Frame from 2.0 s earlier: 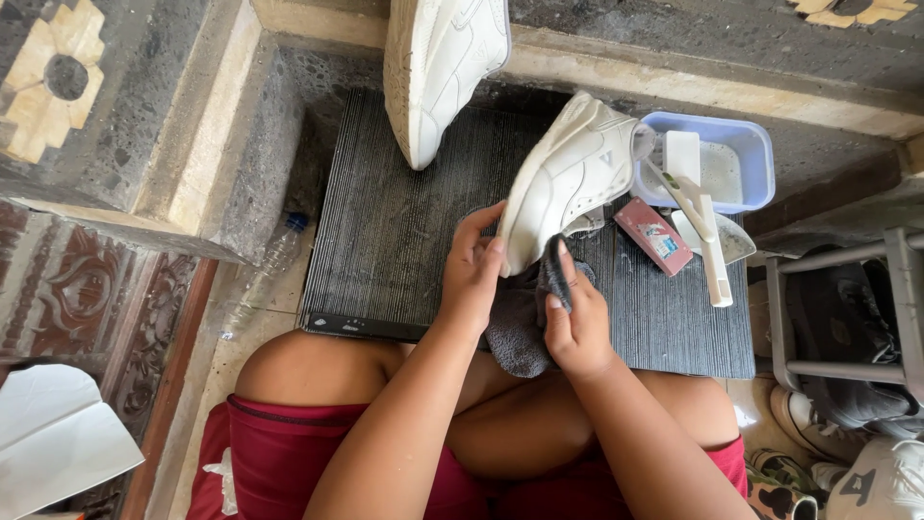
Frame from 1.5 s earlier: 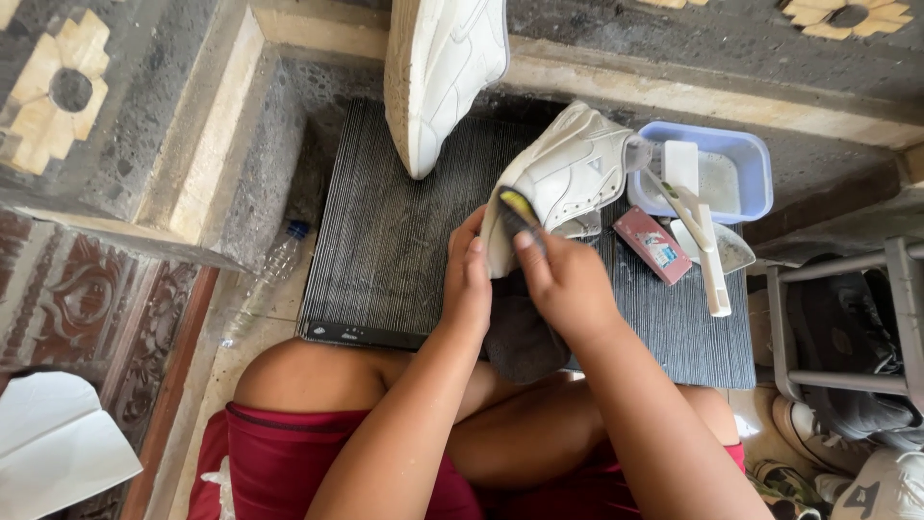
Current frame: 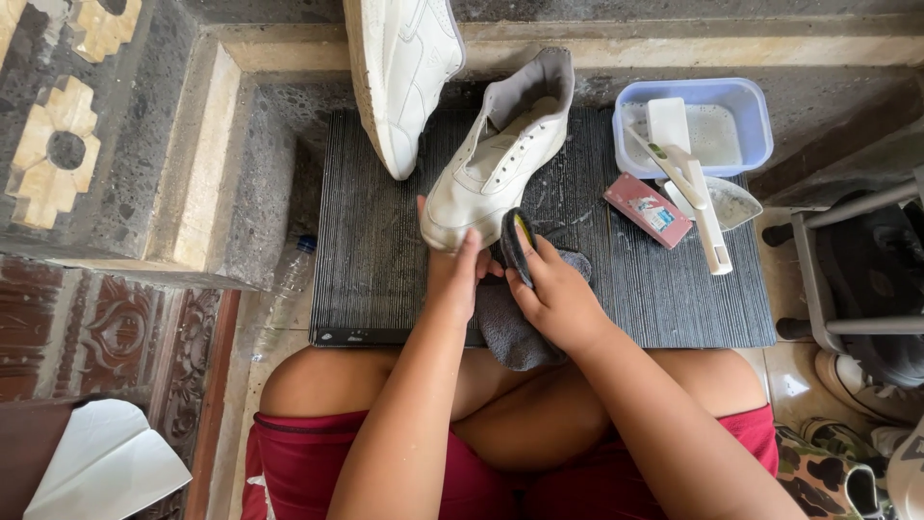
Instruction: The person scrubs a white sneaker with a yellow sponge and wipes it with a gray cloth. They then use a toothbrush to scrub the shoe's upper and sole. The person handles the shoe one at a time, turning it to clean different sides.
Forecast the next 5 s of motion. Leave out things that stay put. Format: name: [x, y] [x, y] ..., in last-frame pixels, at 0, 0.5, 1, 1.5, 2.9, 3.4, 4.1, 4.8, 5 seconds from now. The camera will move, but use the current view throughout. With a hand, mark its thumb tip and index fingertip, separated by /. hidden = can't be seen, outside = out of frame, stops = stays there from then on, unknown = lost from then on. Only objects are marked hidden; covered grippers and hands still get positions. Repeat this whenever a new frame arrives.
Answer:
white sneaker: [495, 162] [453, 203] [538, 148] [502, 165] [548, 183] [573, 146] [523, 196] [504, 174] [478, 165]
gray cloth: [520, 311] [516, 309] [521, 309] [517, 313] [536, 309] [560, 306] stops
green and white toothbrush: [660, 156] [660, 156] [660, 156] [660, 156] [660, 156] [660, 156] [648, 162] [648, 163] [636, 157]
left hand: [472, 227]/[427, 199] [453, 238]/[351, 203] [550, 124]/[482, 66] [518, 157]/[411, 118] [531, 135]/[523, 85] [587, 185]/[564, 149] [547, 307]/[437, 221] [528, 279]/[481, 230] [472, 271]/[454, 240]
right hand: [514, 275]/[512, 221] [531, 269]/[533, 230] [552, 267]/[550, 221] [528, 263]/[545, 215] [564, 247]/[558, 237] [621, 236]/[636, 210] [644, 211]/[619, 204] [641, 224]/[629, 206] [622, 240]/[611, 218]

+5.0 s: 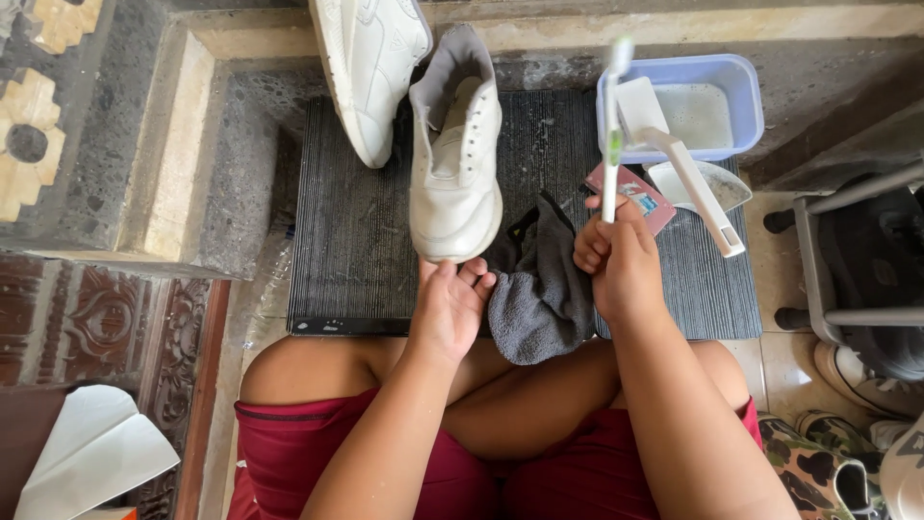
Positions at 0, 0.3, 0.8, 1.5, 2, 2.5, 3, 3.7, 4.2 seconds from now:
white sneaker: [456, 152] [441, 146] [452, 151] [469, 154] [484, 164] [503, 163] stops
green and white toothbrush: [614, 142] [528, 208] [522, 236] [570, 230] [585, 230] [542, 214] [521, 235] [535, 195] [538, 215]
left hand: [450, 260]/[434, 228] [395, 248]/[414, 217] [410, 245]/[428, 212] [433, 242]/[457, 207] [427, 241]/[419, 193] [492, 243]/[443, 191] [499, 242]/[446, 193] stops
right hand: [600, 228]/[590, 206] [582, 225]/[556, 238] [569, 250]/[572, 240] [620, 253]/[613, 232] [616, 261]/[607, 233] [585, 246]/[584, 226] [565, 258]/[567, 239] [579, 222]/[572, 203] [583, 235]/[578, 219]

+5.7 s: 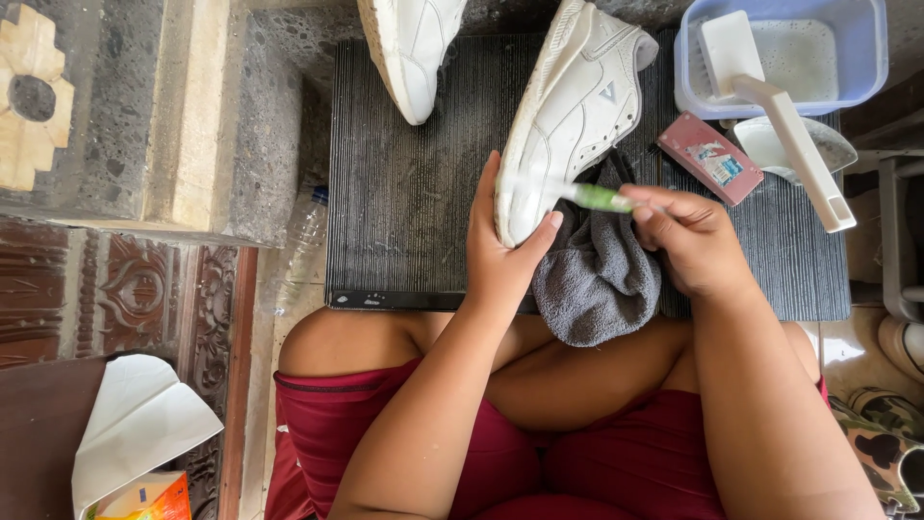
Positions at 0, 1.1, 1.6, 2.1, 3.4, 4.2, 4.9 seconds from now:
green and white toothbrush: [585, 195] [594, 166] [587, 175] [576, 215] [577, 214] [589, 201] [576, 220]
right hand: [639, 213]/[630, 192] [646, 196]/[638, 175] [645, 198]/[638, 180] [627, 217]/[624, 199] [635, 212]/[628, 202] [651, 205]/[643, 196] [632, 211]/[620, 207]

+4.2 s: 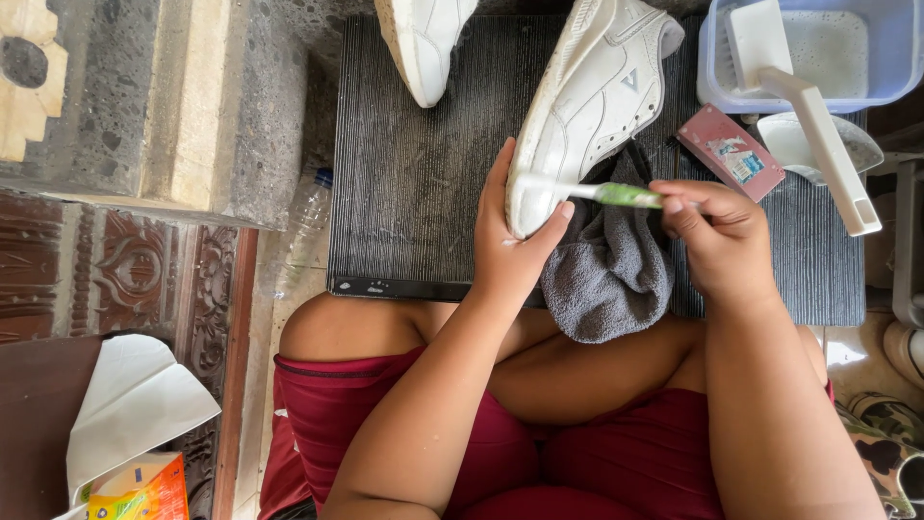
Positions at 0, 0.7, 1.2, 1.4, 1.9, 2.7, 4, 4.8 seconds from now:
green and white toothbrush: [603, 192] [589, 212] [605, 189] [603, 191] [591, 192] [603, 181] [584, 225] [636, 124]
right hand: [668, 199]/[660, 189] [648, 205]/[636, 200] [668, 195]/[650, 185] [664, 199]/[644, 188] [654, 197]/[639, 187] [660, 189]/[648, 181] [636, 211]/[630, 202] [693, 153]/[682, 135]

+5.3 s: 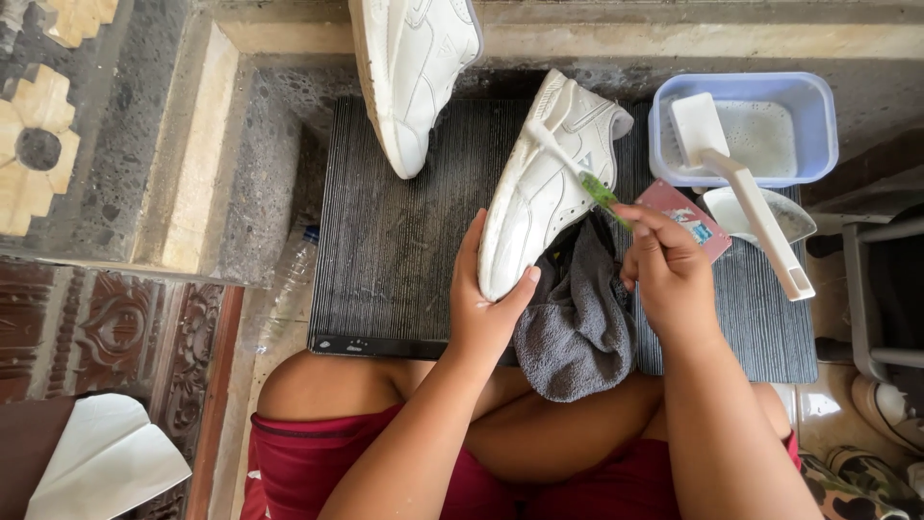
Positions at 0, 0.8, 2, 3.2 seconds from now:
green and white toothbrush: [588, 181] [563, 204] [562, 183] [699, 156]
right hand: [645, 225]/[620, 210] [603, 264]/[590, 240] [625, 230]/[610, 200] [696, 242]/[704, 205]

